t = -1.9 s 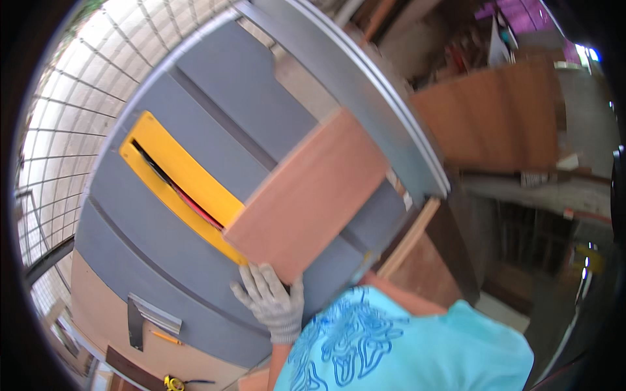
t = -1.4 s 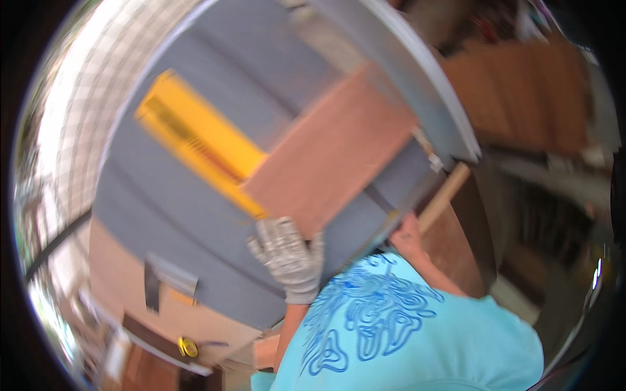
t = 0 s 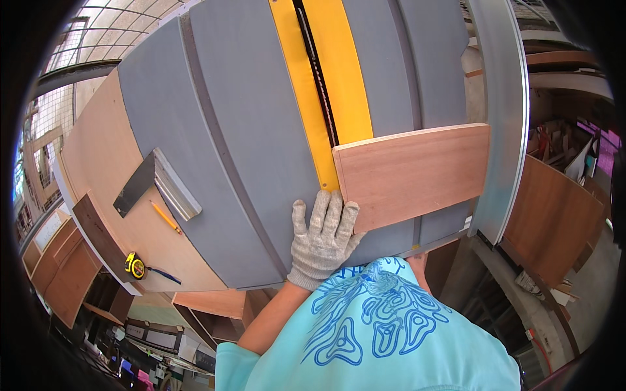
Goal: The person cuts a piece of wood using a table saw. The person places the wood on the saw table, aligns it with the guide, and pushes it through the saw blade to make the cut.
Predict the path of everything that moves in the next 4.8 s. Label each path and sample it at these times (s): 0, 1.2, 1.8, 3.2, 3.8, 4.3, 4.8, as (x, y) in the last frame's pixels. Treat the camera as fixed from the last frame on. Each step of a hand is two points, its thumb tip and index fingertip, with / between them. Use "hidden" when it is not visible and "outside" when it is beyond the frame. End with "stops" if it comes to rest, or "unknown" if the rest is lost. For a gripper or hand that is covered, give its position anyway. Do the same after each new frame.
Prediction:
wooden board with one light and one dark face: (413, 176) hidden (414, 175) (415, 159) (399, 153) (399, 154) (411, 172)
right hand: (402, 246)/(408, 238) (403, 245)/(407, 239) (404, 246)/(408, 240) (384, 251)/(385, 244) (379, 251)/(384, 232) (377, 253)/(379, 240) (400, 252)/(404, 247)

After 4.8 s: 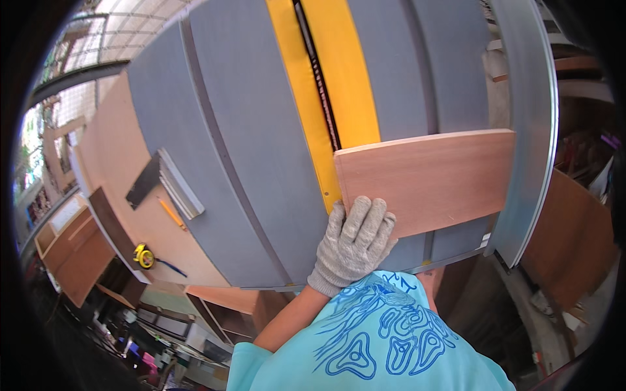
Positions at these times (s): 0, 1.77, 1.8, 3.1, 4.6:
wooden board with one light and one dark face: (425, 182) (429, 170) (429, 170) (429, 166) (419, 166)
left hand: (391, 241)/(389, 217) (387, 234)/(390, 208) (386, 235)/(387, 209) (356, 229)/(342, 214) (356, 245)/(327, 242)
right hand: (412, 264)/(418, 258) (409, 264)/(422, 247) (409, 263)/(421, 247) (455, 197)/(451, 186) (429, 246)/(424, 243)

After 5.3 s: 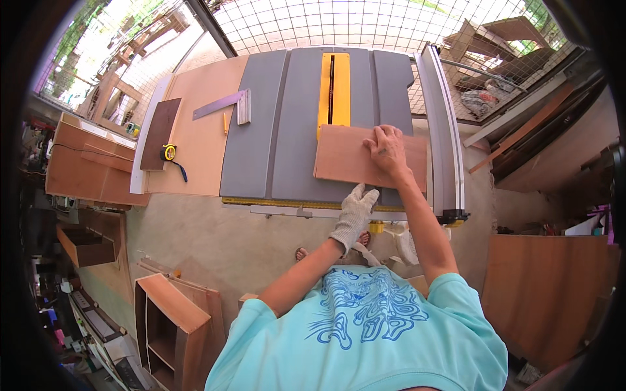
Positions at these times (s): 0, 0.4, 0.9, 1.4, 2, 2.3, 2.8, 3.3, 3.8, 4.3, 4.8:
wooden board with one light and one dark face: (370, 156) (378, 175) (372, 178) (371, 171) (379, 179) (385, 181) (378, 177) (383, 165) (384, 174) (383, 181) (379, 179)
left hand: (375, 192)/(364, 184) (380, 202)/(384, 210) (309, 227)/(313, 232) (288, 186)/(287, 181) (268, 185)/(276, 180) (286, 201)/(289, 198) (299, 188)/(297, 182) (288, 183)/(285, 174) (296, 188)/(295, 183) (290, 199)/(295, 194) (264, 112)/(247, 96)
right hand: (368, 140)/(377, 128) (380, 163)/(385, 146) (394, 205)/(382, 189) (396, 196)/(387, 178) (384, 213)/(390, 193) (377, 205)/(389, 185) (385, 203)/(391, 179) (401, 202)/(402, 167) (389, 212)/(393, 177) (388, 216)/(389, 183) (385, 214)/(386, 183)

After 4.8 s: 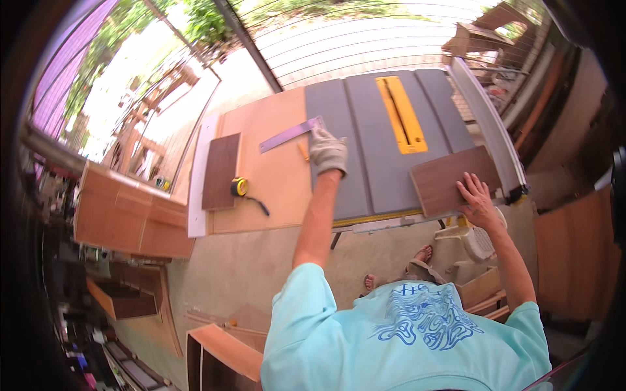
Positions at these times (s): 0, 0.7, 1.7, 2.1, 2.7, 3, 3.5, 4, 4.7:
wooden board with one light and one dark face: (454, 181) (453, 176) (456, 164) (450, 158) (446, 154) (445, 152) (444, 149) (444, 147) (441, 142)
metal try square: (303, 129) (283, 146) stops
left hand: (341, 139)/(320, 125) (294, 170)/(283, 161) (439, 194)/(439, 181) (443, 191)/(444, 172) (456, 180)/(452, 163) (454, 178)/(451, 161) (452, 174)/(449, 157) (452, 172)/(448, 155) (451, 167)/(447, 150)
right hand: (464, 211)/(460, 182) (457, 203)/(455, 181) (460, 190)/(456, 172) (461, 184)/(455, 165) (461, 179)/(454, 160) (461, 177)/(454, 157) (460, 172)/(452, 153) (458, 170)/(451, 151) (457, 165)/(450, 146)

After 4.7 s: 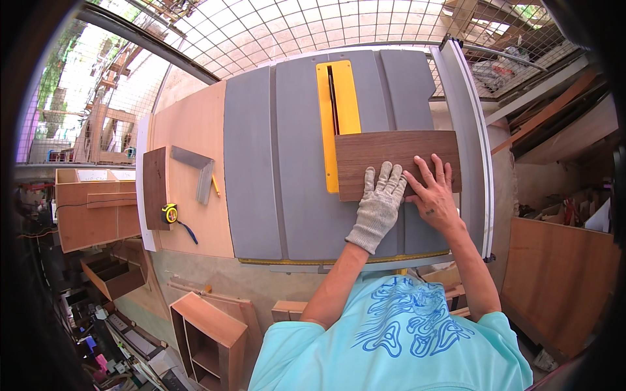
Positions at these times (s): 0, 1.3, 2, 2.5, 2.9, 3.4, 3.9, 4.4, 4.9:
wooden board with one light and one dark face: (397, 164) (399, 160) (402, 227) (400, 242) (399, 249) (397, 270) (402, 267) (406, 230) (401, 233)
left hand: (403, 200)/(402, 178) (408, 166)/(407, 146) (413, 216)/(410, 195) (323, 276)/(312, 262) (352, 292)/(339, 270) (347, 289)/(332, 273) (351, 284)/(337, 267) (353, 267)/(339, 238) (361, 271)/(356, 260)
right hand: (412, 199)/(406, 175) (412, 192)/(409, 173) (419, 263)/(415, 239) (449, 257)/(446, 238) (440, 255)/(431, 233) (444, 265)/(434, 243) (446, 267)/(438, 244) (454, 254)/(451, 244) (431, 263)/(424, 252)

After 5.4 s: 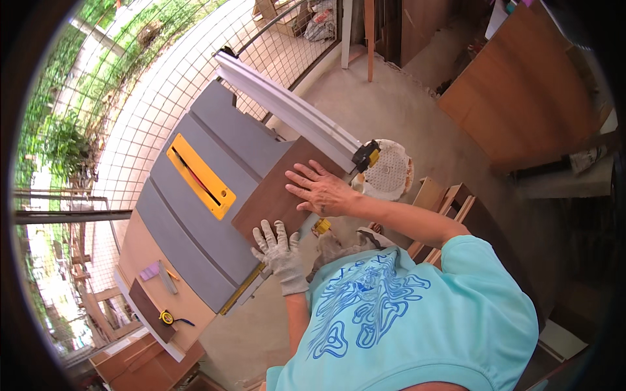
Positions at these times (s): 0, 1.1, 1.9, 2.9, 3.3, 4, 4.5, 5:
wooden board with one light and one dark face: (287, 194) (268, 183) (249, 168) (243, 162) (241, 160) (240, 161) (241, 158) (239, 156)
left hand: (296, 235)/(278, 223) (295, 196)/(278, 183) (280, 176)/(256, 164) (273, 167)/(251, 157) (268, 171)/(247, 160) (263, 173)/(241, 160) unknown
right hand: (300, 208)/(289, 187) (274, 172)/(262, 158) (257, 156)/(246, 143) (250, 150)/(240, 136) (244, 152)/(236, 137) (240, 152)/(233, 138) (245, 143)/(235, 131) (245, 141)/(235, 129)

